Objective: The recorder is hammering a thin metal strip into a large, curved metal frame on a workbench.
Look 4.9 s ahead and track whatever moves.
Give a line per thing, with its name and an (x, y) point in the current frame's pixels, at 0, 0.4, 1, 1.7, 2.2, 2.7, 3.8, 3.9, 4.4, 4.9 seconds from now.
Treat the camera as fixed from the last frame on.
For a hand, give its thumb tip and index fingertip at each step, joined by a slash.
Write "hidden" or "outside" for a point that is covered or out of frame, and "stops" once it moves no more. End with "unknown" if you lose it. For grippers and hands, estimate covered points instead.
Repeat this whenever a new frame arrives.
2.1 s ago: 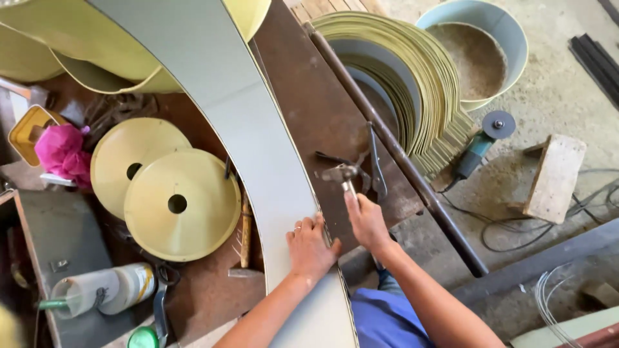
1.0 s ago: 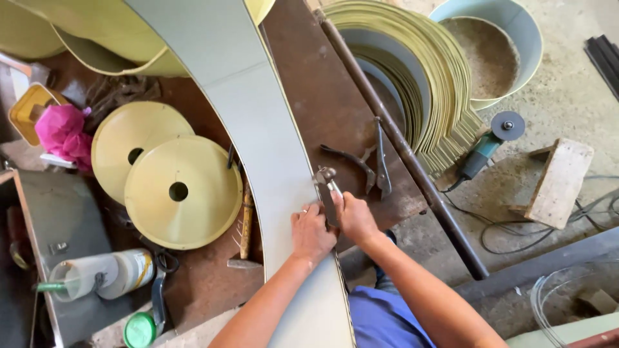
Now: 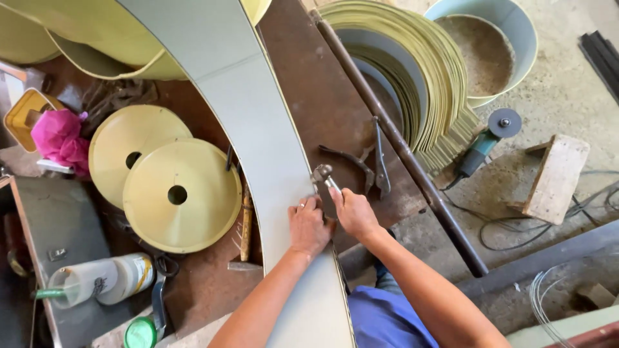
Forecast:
metal-handled ball-peen hammer: (332, 186) (331, 184) (336, 188) (326, 189) (371, 182) (331, 181) (352, 176) (327, 189) (344, 181) (350, 187)
left hand: (331, 217)/(325, 211) (331, 224)/(325, 210) (335, 230)/(324, 212) (332, 227)/(324, 215) (329, 221)/(322, 207) (330, 224)/(324, 211) (331, 231)/(323, 216) (334, 230)/(325, 216) (332, 231)/(323, 215) (331, 219)/(320, 199)
right hand: (335, 192)/(343, 202) (334, 189)/(341, 201) (345, 186)/(348, 199) (328, 190)/(339, 202) (365, 184)/(354, 207) (332, 186)/(341, 202) (343, 181)/(342, 196) (332, 182)/(337, 194) (334, 185)/(339, 197) (352, 180)/(346, 199)

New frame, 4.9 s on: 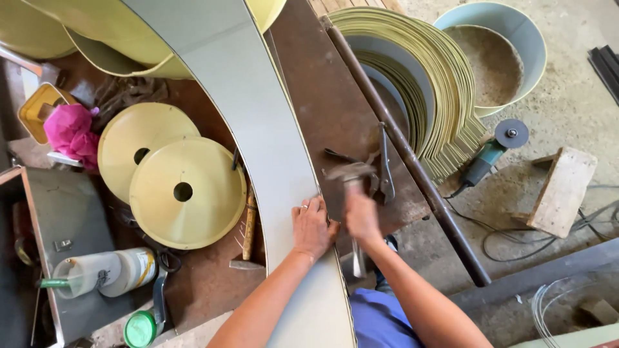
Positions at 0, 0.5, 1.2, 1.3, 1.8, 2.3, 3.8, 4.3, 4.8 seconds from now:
metal-handled ball-peen hammer: (354, 193) (341, 180) (383, 180) (361, 186) (341, 182) (345, 204) (338, 184) (335, 197) (359, 188)
left hand: (333, 224)/(323, 204) (332, 226)/(323, 205) (330, 227)/(322, 206) (332, 231)/(324, 211) (332, 231)/(325, 211) (335, 227)/(326, 207) (337, 241)/(328, 216) (337, 234)/(331, 223) (336, 236)/(326, 219)
right hand: (357, 186)/(349, 205) (339, 182)/(346, 197) (386, 176)/(373, 199) (353, 189)/(351, 204) (338, 181)/(345, 196) (355, 193)/(349, 212) (337, 185)/(345, 199) (339, 194)/(345, 204) (351, 194)/(352, 211)

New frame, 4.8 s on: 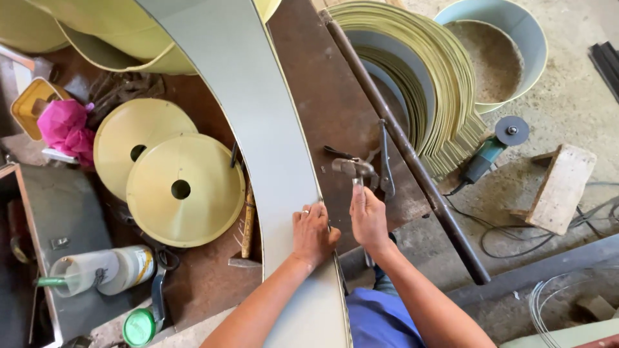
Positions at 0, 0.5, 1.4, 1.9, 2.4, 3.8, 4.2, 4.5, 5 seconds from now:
metal-handled ball-peen hammer: (358, 185) (333, 192) (336, 190) (340, 180) (331, 180) (332, 184) (332, 179) (347, 185) (334, 195)
right hand: (350, 190)/(351, 208) (333, 188)/(340, 201) (338, 188)/(343, 202) (340, 184)/(344, 198) (334, 181)/(342, 192) (335, 187)/(340, 197) (333, 181)/(339, 195) (354, 181)/(350, 198) (341, 191)/(344, 206)

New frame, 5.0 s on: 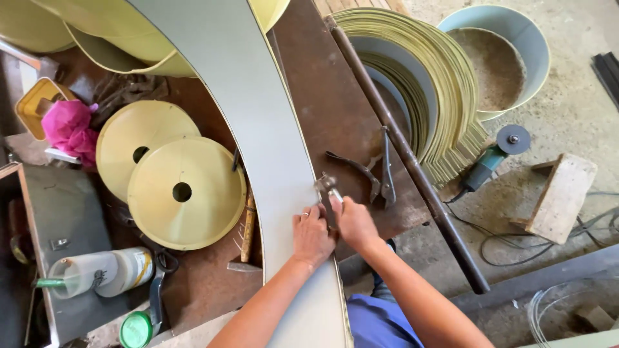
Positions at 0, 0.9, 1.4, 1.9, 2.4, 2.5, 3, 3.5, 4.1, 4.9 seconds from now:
metal-handled ball-peen hammer: (335, 196) (386, 178) (333, 188) (342, 189) (339, 187) (341, 199) (348, 218) (352, 215) (364, 197) (327, 195)
left hand: (333, 232)/(324, 210) (331, 231)/(324, 216) (332, 234)/(327, 224) (334, 234)/(326, 217) (337, 233)/(328, 215) (339, 249)/(326, 212) (330, 240)/(320, 209) (329, 225)/(312, 194) (337, 239)/(326, 205) (339, 238)/(323, 205)
right hand: (341, 192)/(345, 207) (386, 176)/(373, 197) (333, 192)/(343, 204) (336, 193)/(343, 206) (337, 194)/(342, 206) (340, 203)/(347, 216) (347, 227)/(352, 223) (350, 227)/(354, 229) (360, 207)/(362, 215) (331, 204)/(342, 212)

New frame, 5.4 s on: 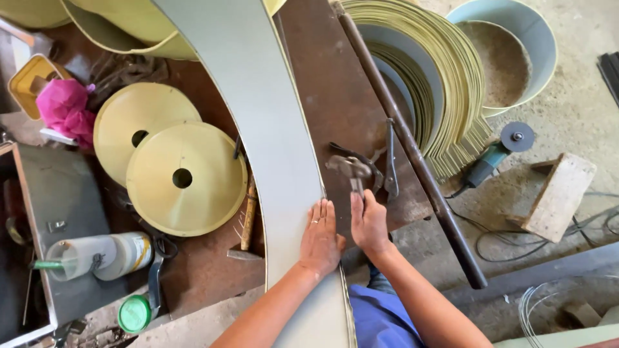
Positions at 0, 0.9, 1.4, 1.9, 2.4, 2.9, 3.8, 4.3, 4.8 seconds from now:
metal-handled ball-peen hammer: (356, 186) (344, 185) (359, 187) (366, 186) (356, 180) (337, 185) (393, 169) (340, 185) (354, 176)
right hand: (353, 193)/(356, 203) (348, 194)/(354, 204) (357, 195)/(358, 204) (369, 193)/(363, 214) (356, 191)/(358, 205) (339, 192)/(347, 202) (396, 174)/(380, 191) (341, 193)/(349, 204) (352, 186)/(355, 199)

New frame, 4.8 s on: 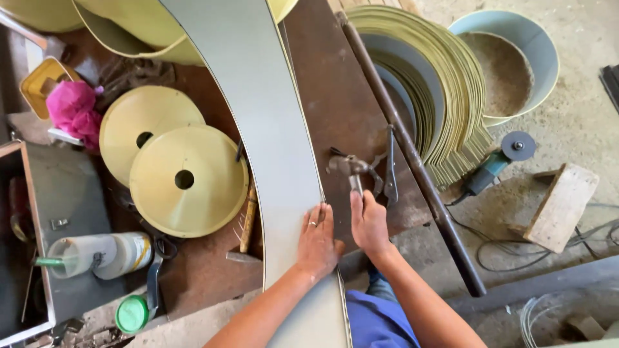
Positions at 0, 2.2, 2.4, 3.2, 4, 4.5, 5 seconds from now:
metal-handled ball-peen hammer: (355, 183) (364, 221) (364, 221) (348, 207) (348, 203) stops
large curved gray sheet-metal frame: (271, 116) (262, 90) (263, 85) (266, 104) (272, 105) (271, 107) (270, 112)
left hand: (338, 245)/(325, 207) (340, 219)/(333, 192) (358, 238)/(347, 212) (388, 291)/(361, 291) (391, 296)/(366, 292) stops
right hand: (353, 193)/(356, 206) (336, 262)/(337, 256) unknown

